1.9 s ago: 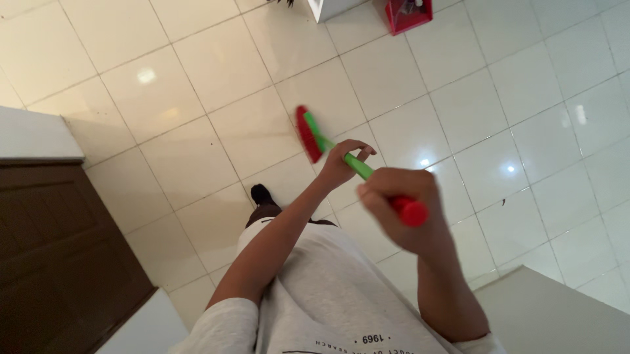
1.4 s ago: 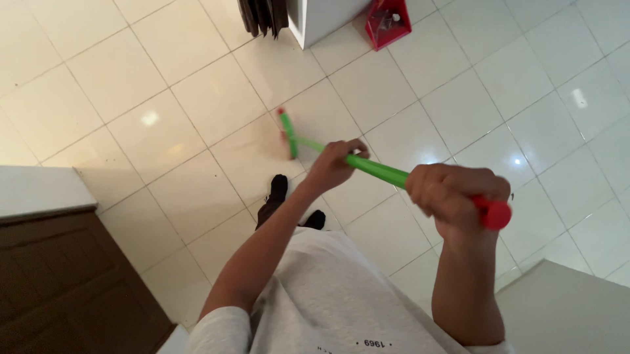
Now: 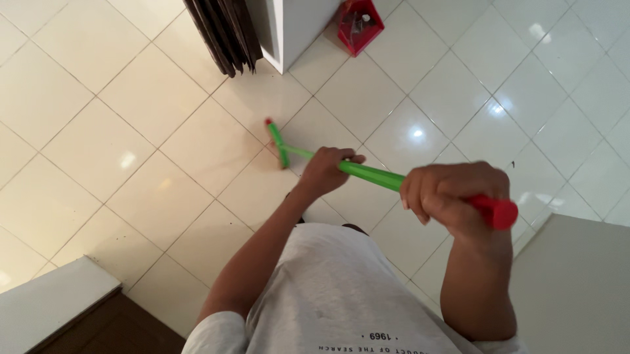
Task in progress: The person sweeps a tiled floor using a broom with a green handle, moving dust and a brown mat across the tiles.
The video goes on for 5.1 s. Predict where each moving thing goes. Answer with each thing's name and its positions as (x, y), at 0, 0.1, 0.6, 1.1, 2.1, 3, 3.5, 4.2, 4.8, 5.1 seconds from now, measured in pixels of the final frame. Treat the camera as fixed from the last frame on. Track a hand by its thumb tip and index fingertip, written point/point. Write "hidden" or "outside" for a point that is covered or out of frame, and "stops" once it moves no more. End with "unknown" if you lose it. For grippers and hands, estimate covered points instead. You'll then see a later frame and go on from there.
broom with green handle and red bristles: (345, 166) (322, 162) (252, 152) (348, 124) (323, 154) (426, 190) (392, 170) (460, 270) (441, 248) (478, 278)
left hand: (361, 159)/(354, 164) (338, 156)/(330, 163) (256, 146)/(259, 149) (358, 125)/(359, 127) (324, 148)/(326, 150) (423, 199)/(413, 200) (392, 173)/(377, 175) (438, 266)/(433, 263) (430, 231)/(414, 227) (462, 264)/(439, 254)
right hand: (430, 197)/(454, 216) (413, 172)/(435, 192) (292, 151)/(291, 162) (381, 149)/(375, 154) (384, 132)/(385, 165) (566, 227)/(571, 264) (406, 213)/(424, 228) (582, 327)/(572, 350) (473, 316)/(479, 334) outside

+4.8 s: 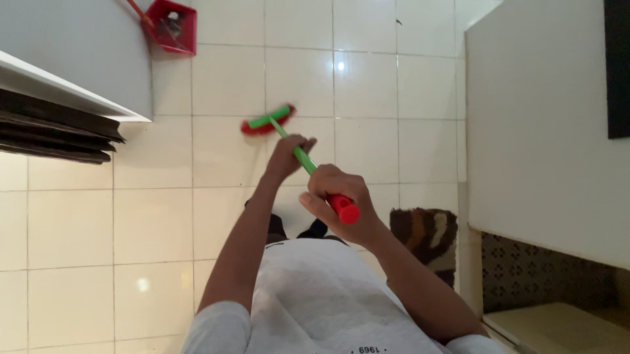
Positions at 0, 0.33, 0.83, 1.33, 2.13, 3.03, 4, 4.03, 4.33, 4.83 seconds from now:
broom with green handle and red bristles: (300, 154) (340, 153) (406, 219) (357, 176) (346, 143) (413, 255) (454, 301) (450, 295) (408, 263) (465, 293)
left hand: (316, 144)/(303, 152) (353, 147)/(332, 156) (410, 222)/(407, 214) (365, 172)/(348, 179) (356, 136)/(339, 144) (407, 252)/(389, 247) (419, 296)/(424, 290) (415, 295)/(420, 288) (398, 249)/(380, 247) (451, 279)/(439, 278)
right hand: (308, 195)/(327, 205) (406, 187)/(406, 208) (429, 204)/(433, 226) (373, 207)/(386, 213) (389, 184)/(382, 187) (438, 319)/(459, 332) (490, 339)/(497, 352) (486, 338)/(492, 350) (448, 328)/(455, 337) outside

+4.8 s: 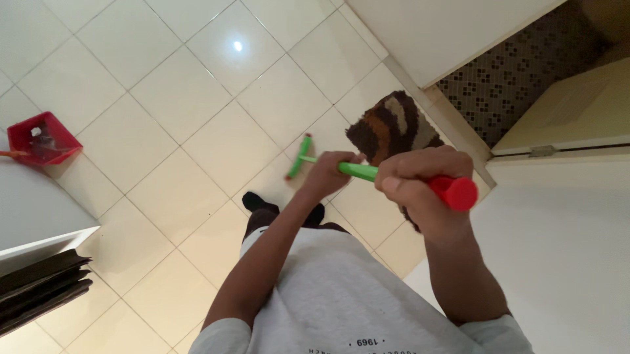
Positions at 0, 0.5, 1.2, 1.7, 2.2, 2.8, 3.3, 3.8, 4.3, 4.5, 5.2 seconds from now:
broom with green handle and red bristles: (345, 168) (314, 142) (224, 70) (291, 72) (236, 58) outside (350, 24) (333, 11) outside outside (331, 28)
left hand: (361, 161)/(356, 167) (330, 150)/(331, 141) (249, 70)/(241, 89) (321, 99)/(326, 95) (267, 69)/(258, 83) (341, 22)/(334, 40) (360, 45)/(353, 58) (333, 22)/(324, 42) outside/(435, 5) (427, 25)/(425, 22) (333, 51)/(325, 60)
right hand: (396, 183)/(392, 189) (304, 159)/(326, 159) (254, 60)/(261, 71) (252, 33)/(261, 42) (234, 57)/(252, 56) outside outside outside outside outside outside

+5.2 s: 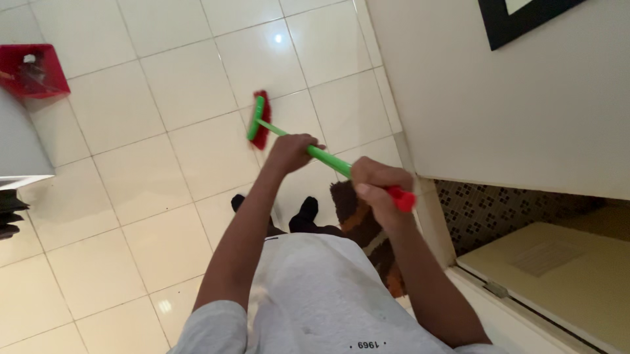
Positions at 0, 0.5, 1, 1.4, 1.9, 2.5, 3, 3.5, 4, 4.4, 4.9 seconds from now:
broom with green handle and red bristles: (315, 151) (290, 136) (295, 170) (223, 154) (180, 121) (197, 162) (129, 155) (108, 133) (244, 150) (215, 155) (196, 137)
left hand: (322, 151)/(313, 153) (313, 132)/(294, 137) (317, 169)/(315, 170) (253, 141)/(246, 153) (211, 105)/(204, 115) (249, 160)/(249, 161) (178, 138)/(172, 155) (169, 112)/(167, 130) (288, 172)/(291, 161) (261, 155)/(255, 161) (233, 135)/(226, 144)
right hand: (360, 191)/(372, 198) (344, 157)/(343, 179) (293, 146)/(299, 171) (209, 172)/(219, 188) (167, 142)/(174, 158) (115, 117)/(143, 150) (83, 175)/(103, 191) (57, 146)/(73, 162) (154, 150)/(165, 160) (170, 181)/(195, 187) (188, 177)/(214, 181)

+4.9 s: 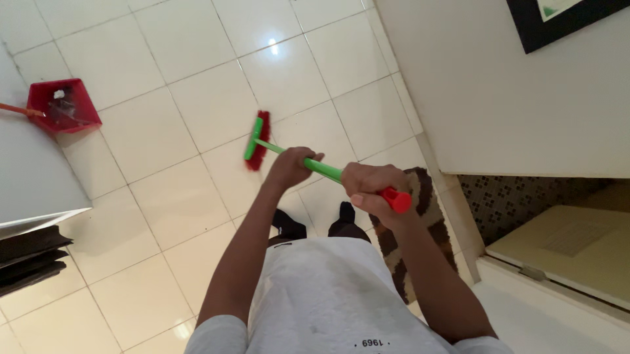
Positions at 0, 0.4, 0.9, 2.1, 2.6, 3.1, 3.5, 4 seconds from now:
broom with green handle and red bristles: (311, 163) (330, 152) (468, 175) (544, 151) (468, 114) (384, 82) (518, 60) (522, 80)
left hand: (322, 157)/(311, 165) (333, 140)/(319, 153) (456, 179)/(455, 171) (516, 155)/(522, 148) (455, 120)/(446, 125) (374, 80)/(363, 94) (496, 71)/(490, 76) (492, 98)/(494, 95)
right hand: (354, 202)/(375, 203) (402, 178)/(419, 188) (531, 180)/(523, 183) outside (546, 122)/(556, 126) (458, 86)/(463, 94) outside (610, 48)/(600, 56)

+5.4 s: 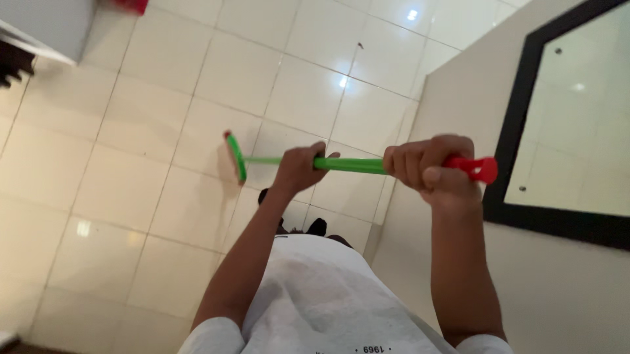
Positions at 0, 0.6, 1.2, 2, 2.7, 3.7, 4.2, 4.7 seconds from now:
broom with green handle and red bristles: (322, 163) (227, 230) (213, 175) (184, 237) (188, 97) (120, 196) (89, 155) (23, 151)
left hand: (337, 155)/(318, 160) (239, 213)/(240, 219) (245, 150)/(248, 152) (214, 225)/(214, 226) (221, 92)/(220, 85) (155, 185)/(152, 183) (144, 129)/(148, 132) (104, 117)/(113, 133)
right hand: (421, 174)/(435, 181) (233, 164)/(254, 187) (208, 197)/(231, 205) (141, 169)/(165, 174) (152, 44)/(170, 55) (59, 116)/(77, 126) outside/(27, 136) outside

